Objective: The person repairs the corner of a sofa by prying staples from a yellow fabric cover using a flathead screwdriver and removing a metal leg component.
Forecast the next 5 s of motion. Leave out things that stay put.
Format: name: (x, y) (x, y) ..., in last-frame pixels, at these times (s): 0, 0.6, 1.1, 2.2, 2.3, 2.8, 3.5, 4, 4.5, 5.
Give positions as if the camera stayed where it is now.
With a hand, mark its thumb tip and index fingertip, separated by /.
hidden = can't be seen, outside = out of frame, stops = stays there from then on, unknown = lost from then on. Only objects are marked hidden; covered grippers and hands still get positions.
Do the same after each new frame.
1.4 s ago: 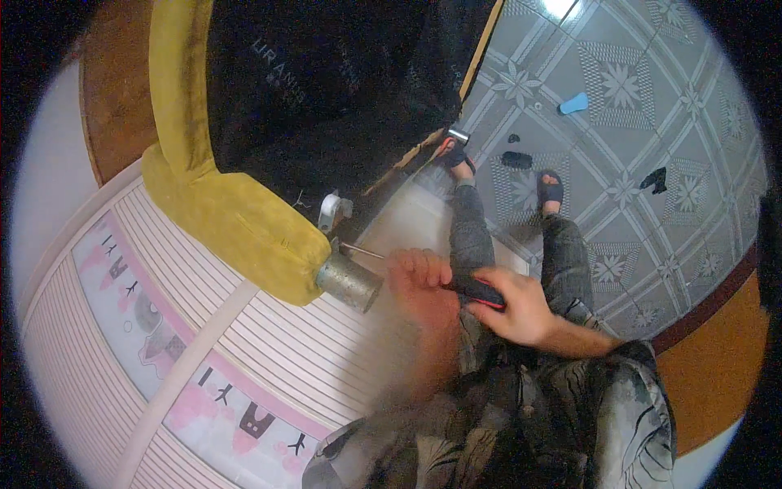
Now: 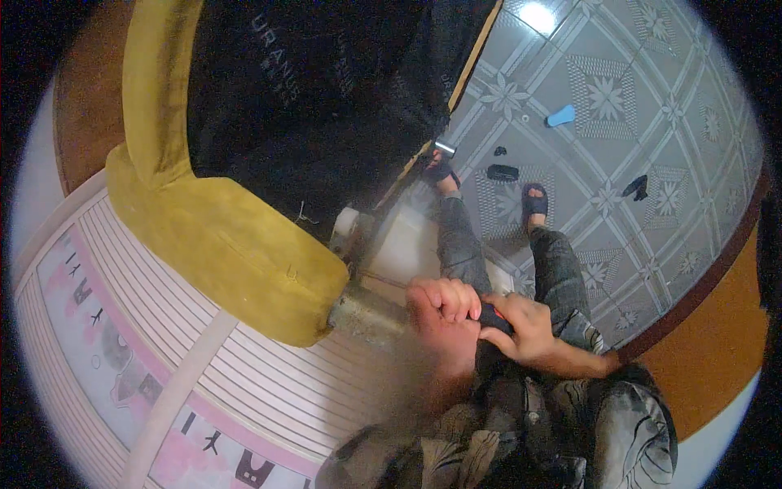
red and black screwdriver: (450, 304) (433, 303) (439, 304) (431, 316) (434, 316) (444, 307) (428, 315) (448, 319) (441, 320) (435, 330)
left hand: (404, 291)/(436, 301) (403, 299)/(435, 310) (405, 299)/(435, 309) (404, 308)/(429, 316) (399, 309)/(423, 312) (403, 301)/(436, 305) (419, 317)/(436, 311) (406, 307)/(435, 316) (401, 310)/(433, 303) (399, 315)/(429, 329)
right hand: (478, 337)/(490, 299) (473, 330)/(476, 319) (480, 311)/(488, 334) (482, 329)/(488, 339) (478, 321)/(488, 340) (495, 336)/(484, 312) (477, 334)/(482, 327) (491, 330)/(492, 346) (484, 347)/(493, 336) (488, 373)/(466, 359)

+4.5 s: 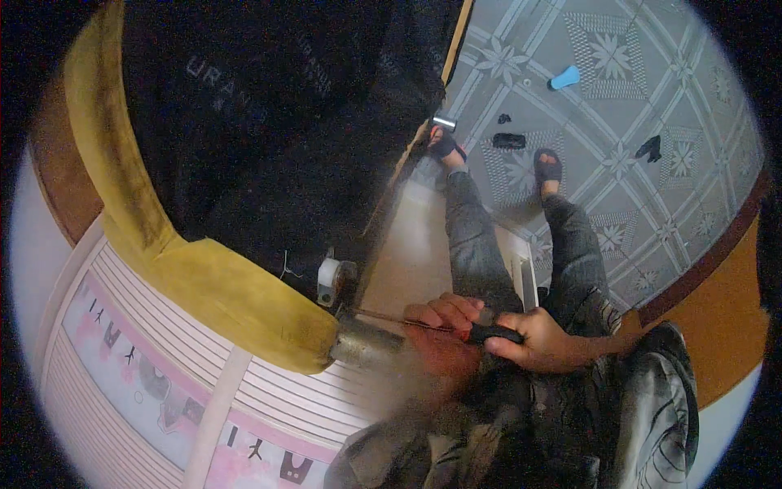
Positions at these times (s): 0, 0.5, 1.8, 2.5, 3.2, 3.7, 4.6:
red and black screwdriver: (445, 329) (439, 339) (429, 331) (568, 234) (590, 260) (588, 281) (662, 280)
left hand: (403, 327)/(433, 318) (403, 329)/(432, 341) (401, 331)/(428, 338) (358, 390)/(344, 311) (355, 325)/(344, 298) (358, 313)/(359, 283) (638, 297)/(636, 290)
right hand: (489, 349)/(499, 335) (493, 376)/(474, 359) (480, 344)/(475, 341) (595, 243)/(582, 276) (598, 270)/(595, 282) (595, 294)/(592, 304) (660, 278)/(662, 286)

